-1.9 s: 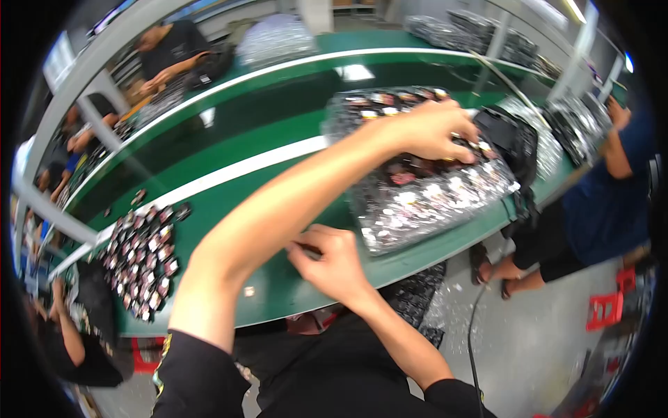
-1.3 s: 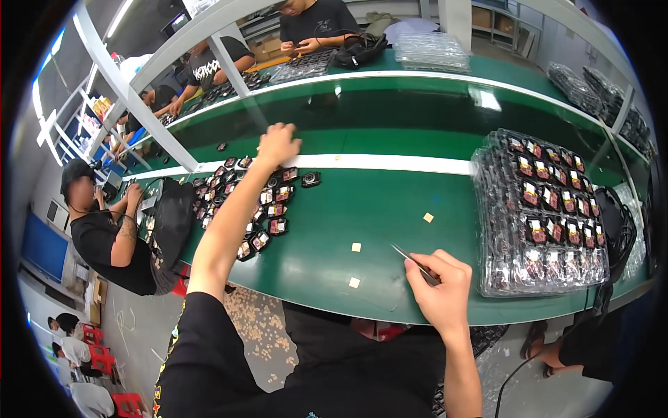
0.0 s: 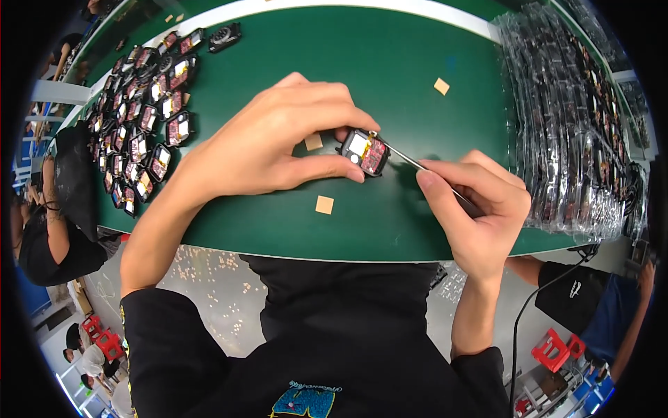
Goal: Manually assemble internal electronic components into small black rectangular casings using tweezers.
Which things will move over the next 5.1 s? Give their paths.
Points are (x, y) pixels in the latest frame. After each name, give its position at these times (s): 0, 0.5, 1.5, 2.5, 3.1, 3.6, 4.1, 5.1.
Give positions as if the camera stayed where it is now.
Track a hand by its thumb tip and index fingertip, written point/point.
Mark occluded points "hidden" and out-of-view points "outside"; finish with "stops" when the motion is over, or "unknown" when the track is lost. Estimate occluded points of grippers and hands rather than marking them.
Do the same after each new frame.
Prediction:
metal tweezers: (430, 176) (421, 170) (414, 167) (416, 176) stops
left hand: (346, 176)/(374, 126) (343, 182)/(375, 132) (342, 183)/(365, 128) (335, 191)/(358, 134) (337, 187)/(358, 134) (339, 186)/(355, 136) (340, 185)/(357, 136) (339, 175)/(357, 135)
right hand: (426, 171)/(429, 159) (414, 169)/(413, 156) (415, 168)/(412, 151) (412, 174)/(408, 160) stops

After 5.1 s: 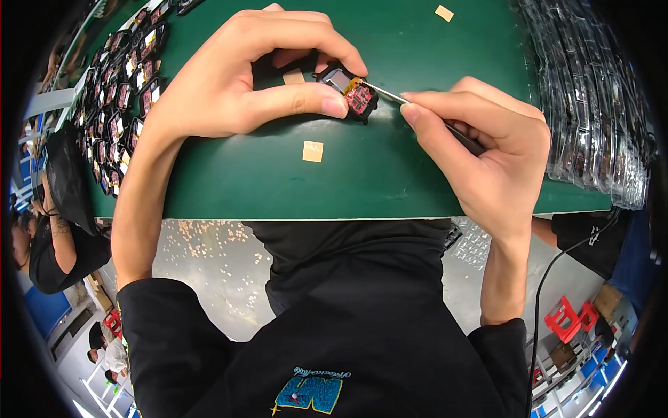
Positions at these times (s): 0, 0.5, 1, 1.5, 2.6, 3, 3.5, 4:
metal tweezers: (423, 115) (425, 115) (419, 117) (414, 127) (425, 92) (436, 114) (432, 106) (427, 104)
black casing with red circuit board: (348, 91) (349, 94) (353, 94) (352, 97) hidden (639, 169) (640, 189) (640, 189)
left hand: (329, 118)/(348, 72) (331, 125)/(351, 73) (333, 133)/(354, 73) (333, 134)/(352, 75) unknown
right hand: (419, 112)/(411, 98) (419, 112)/(415, 98) (418, 113)/(412, 97) (411, 127)/(410, 115) (422, 92)/(421, 71) (416, 96)/(410, 79) (426, 102)/(427, 87) (418, 100)/(422, 83)

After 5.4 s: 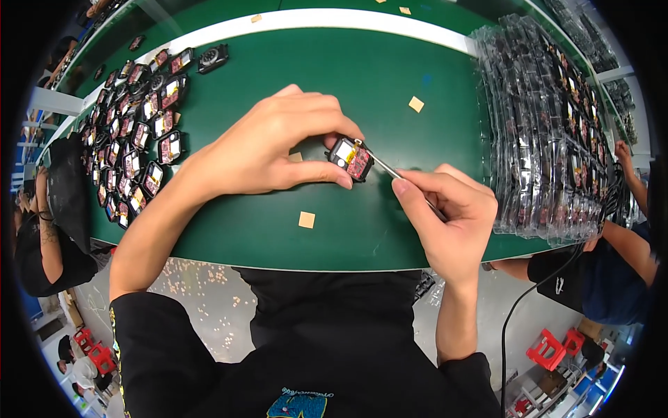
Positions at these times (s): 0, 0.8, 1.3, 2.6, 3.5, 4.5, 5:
black casing with red circuit board: (351, 159) (352, 158) (347, 158) hidden (343, 111) (593, 222) (593, 222)
black casing with red circuit board: hidden hidden hidden hidden outside outside (195, 10)
right hand: (399, 184)/(401, 170) (397, 180)/(399, 163) (392, 177)/(392, 161) (391, 186)/(390, 174) (392, 170)/(395, 159) (398, 178)/(401, 163) (390, 180)/(391, 166)

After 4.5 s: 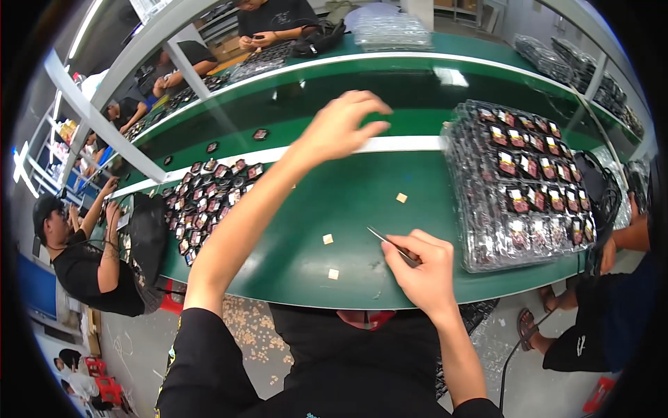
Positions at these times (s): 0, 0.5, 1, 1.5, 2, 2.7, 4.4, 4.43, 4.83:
black casing with red circuit board: (260, 134) (255, 133) (328, 208) (339, 223) (352, 244) (352, 242) (350, 247) (351, 245) (347, 220)
left hand: (379, 130)/(382, 115) (265, 134)/(264, 124) (333, 234)/(358, 196) (335, 244)/(346, 214) (342, 265)/(359, 233) (340, 264)/(354, 232) (337, 267)/(352, 237) (338, 266)/(351, 236) (338, 242)/(347, 207)

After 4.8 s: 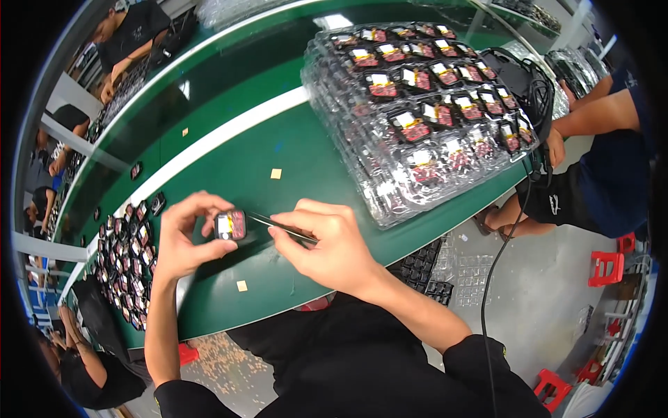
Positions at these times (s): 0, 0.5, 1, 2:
metal tweezers: (285, 228) (295, 228) (294, 222) (312, 220)
black casing with red circuit board: (230, 225) (482, 141) (494, 150) hidden
black casing with red circuit board: (136, 170) (136, 170) (136, 170) (211, 222)
left hand: (235, 249)/(228, 209) (478, 157)/(488, 128) (222, 96)/(222, 79) (246, 230)/(231, 196)
right hand: (276, 231)/(274, 220) (278, 230)/(275, 218) (289, 223)/(291, 218) (302, 221)/(304, 215)

